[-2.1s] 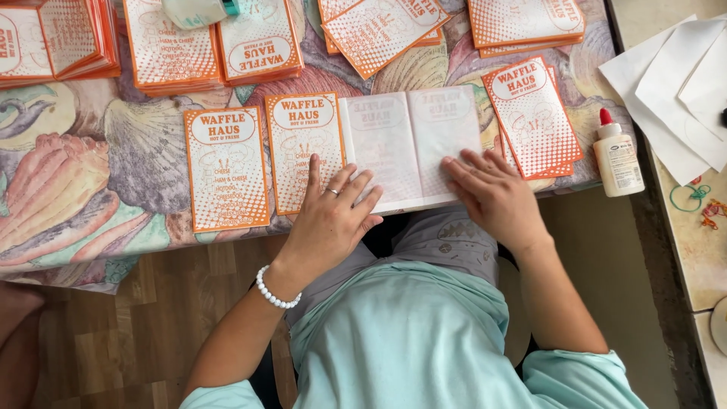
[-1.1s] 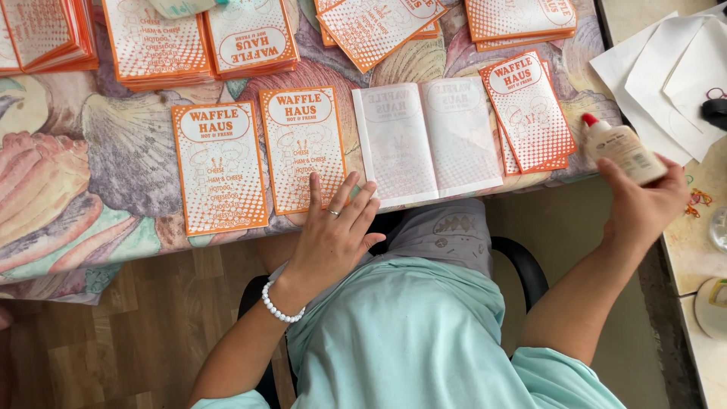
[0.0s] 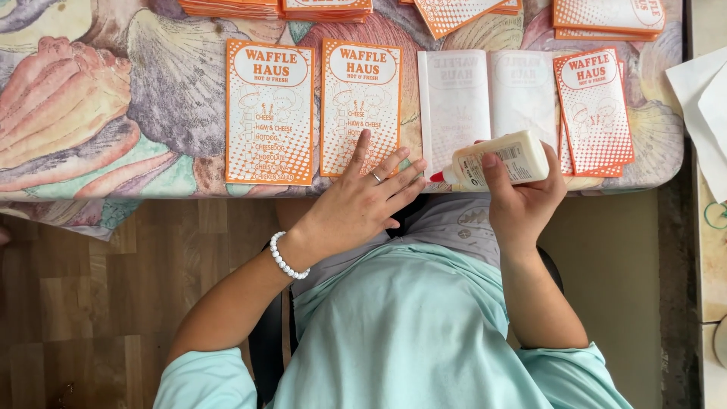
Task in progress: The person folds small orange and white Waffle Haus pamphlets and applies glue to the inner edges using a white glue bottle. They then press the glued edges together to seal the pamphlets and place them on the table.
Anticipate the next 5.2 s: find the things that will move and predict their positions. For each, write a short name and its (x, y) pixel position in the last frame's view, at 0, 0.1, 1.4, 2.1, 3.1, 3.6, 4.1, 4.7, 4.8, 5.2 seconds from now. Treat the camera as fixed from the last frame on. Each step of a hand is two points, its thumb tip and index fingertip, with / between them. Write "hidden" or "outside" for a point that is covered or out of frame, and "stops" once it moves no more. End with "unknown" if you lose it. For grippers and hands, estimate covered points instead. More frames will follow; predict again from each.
white glue bottle with red tip: (498, 161) (497, 161) (507, 159) (527, 156) (590, 157) (621, 159) (649, 162) (552, 141) (500, 140) (490, 132)
left hand: (395, 227)/(425, 180) (395, 226)/(425, 180) (394, 221)/(426, 179) (394, 214)/(427, 178) (399, 210)/(428, 178) (399, 212)/(428, 178) (399, 213)/(430, 177) (383, 198)/(428, 179) (384, 201)/(431, 180) (389, 204)/(433, 183)
right hand: (490, 154)/(509, 153) (489, 152)/(506, 152) (501, 145)/(516, 152) (525, 143)/(538, 150) (593, 140)/(600, 154) (628, 140)/(634, 158) (658, 145)/(661, 167) (540, 129)/(560, 142) (482, 125)/(507, 127) (474, 118)/(497, 120)

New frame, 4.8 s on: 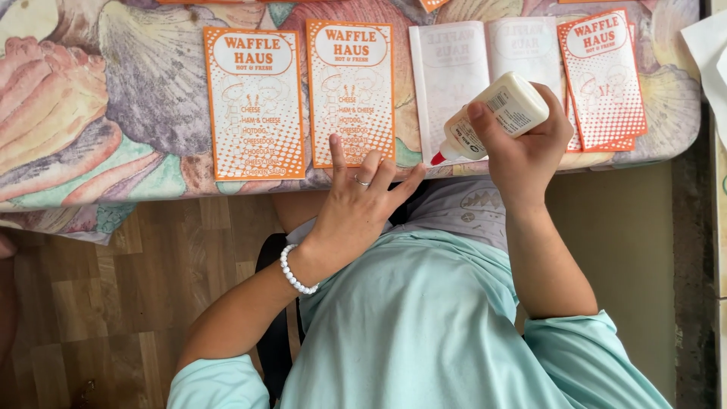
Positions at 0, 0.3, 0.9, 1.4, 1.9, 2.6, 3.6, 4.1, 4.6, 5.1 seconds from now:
white glue bottle with red tip: (493, 118) (488, 110) (492, 78) (498, 65) (486, 66) (487, 23) outside (699, 117) (660, 119) (689, 148)
red-orange and white Waffle Haus pamphlet: (488, 90) (488, 90) (488, 90) (488, 90) (488, 90) (488, 90) (488, 90) (451, 80) (449, 114) (539, 307)
left hand: (377, 188)/(425, 164) (384, 191)/(427, 167) (386, 198)/(428, 174) (388, 199)/(427, 178) (387, 199)/(425, 177) (388, 199)/(424, 178) (423, 231)/(423, 179) (440, 67)/(455, 31) (436, 66)/(476, 17) (488, 269)/(546, 264)
right hand: (476, 102)/(502, 103) (466, 96)/(491, 96) (470, 61)/(492, 62) (475, 48)/(501, 60) (463, 48)/(487, 57) (465, 5)/(490, 13) outside (719, 124)/(724, 135) (703, 132)/(717, 129) (601, 189)/(599, 132)

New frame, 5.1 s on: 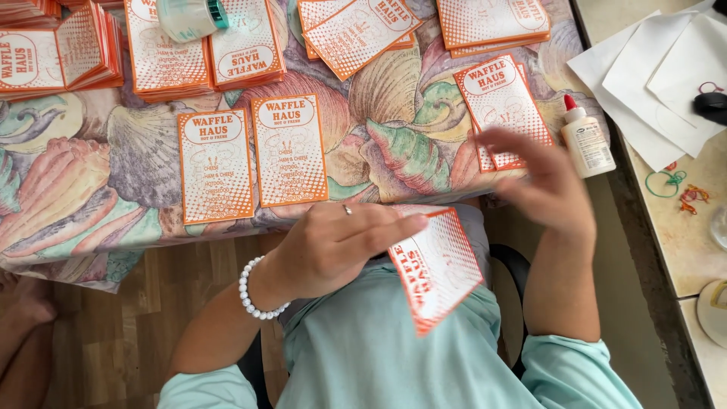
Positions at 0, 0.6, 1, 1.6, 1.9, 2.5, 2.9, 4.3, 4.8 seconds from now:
red-orange and white Waffle Haus pamphlet: (436, 264) (422, 255) (449, 236) (439, 224) (442, 214) (436, 213) (420, 180) (428, 177) (422, 165)
left hand: (387, 235)/(423, 224) (405, 262)/(413, 232) (412, 248)/(404, 236) (403, 214)/(404, 206) (401, 213)/(400, 206) (388, 204)/(388, 198) (381, 187)/(370, 152) (396, 213)/(382, 160) (406, 197)/(376, 170)
right hand: (506, 180)/(496, 137) (432, 245)/(406, 200) (460, 243)/(504, 171) (457, 224)/(521, 154) (464, 219)/(534, 150) (470, 197)/(524, 131) (405, 131)/(411, 87) (444, 127)/(428, 84) (514, 174)/(508, 188)

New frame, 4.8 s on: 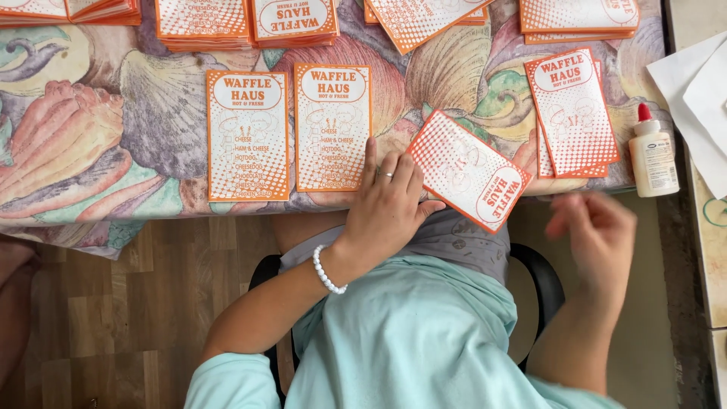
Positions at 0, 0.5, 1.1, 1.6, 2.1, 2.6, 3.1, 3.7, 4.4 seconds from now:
red-orange and white Waffle Haus pamphlet: (467, 170) (499, 193) (491, 204) (484, 211) (473, 163) (467, 152) (469, 153) (480, 153) (491, 168)
left hand: (448, 206)/(416, 170) (450, 184)/(425, 128) (422, 189)/(419, 177) (395, 185)/(392, 180) (408, 151)/(412, 119) (445, 194)/(435, 141) (444, 199)/(434, 141) (444, 200)/(435, 143) (466, 206)/(445, 182)
right hand: (564, 192)/(553, 205) (518, 210)/(527, 205) (549, 174)/(626, 125) (547, 180)/(640, 135) (506, 114)/(545, 64) (464, 145)/(484, 95) (515, 139)/(516, 88) (544, 132)/(554, 77) (504, 204)/(489, 206)

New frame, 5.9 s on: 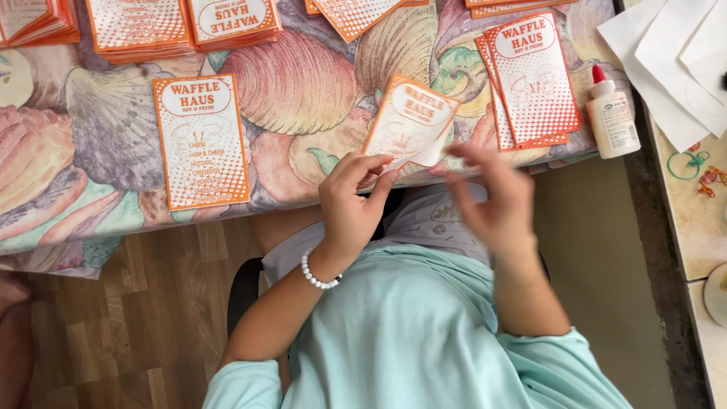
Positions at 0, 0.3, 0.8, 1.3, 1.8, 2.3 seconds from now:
white glue bottle with red tip: (611, 119) (611, 119) (611, 119) (611, 119) (645, 112) hidden
orange and white Waffle Haus pamphlet: (409, 123) (411, 135) (388, 117) (399, 123) stops
left hand: (396, 169)/(389, 160) (360, 150)/(354, 149) (355, 183)/(339, 163) (376, 227)/(364, 184) (380, 226)/(363, 184) (390, 234)/(377, 189)
right hand: (453, 171)/(455, 144) (407, 195)/(408, 174) (405, 175)/(405, 147) (540, 148)/(535, 125) (648, 139)/(661, 128) unknown

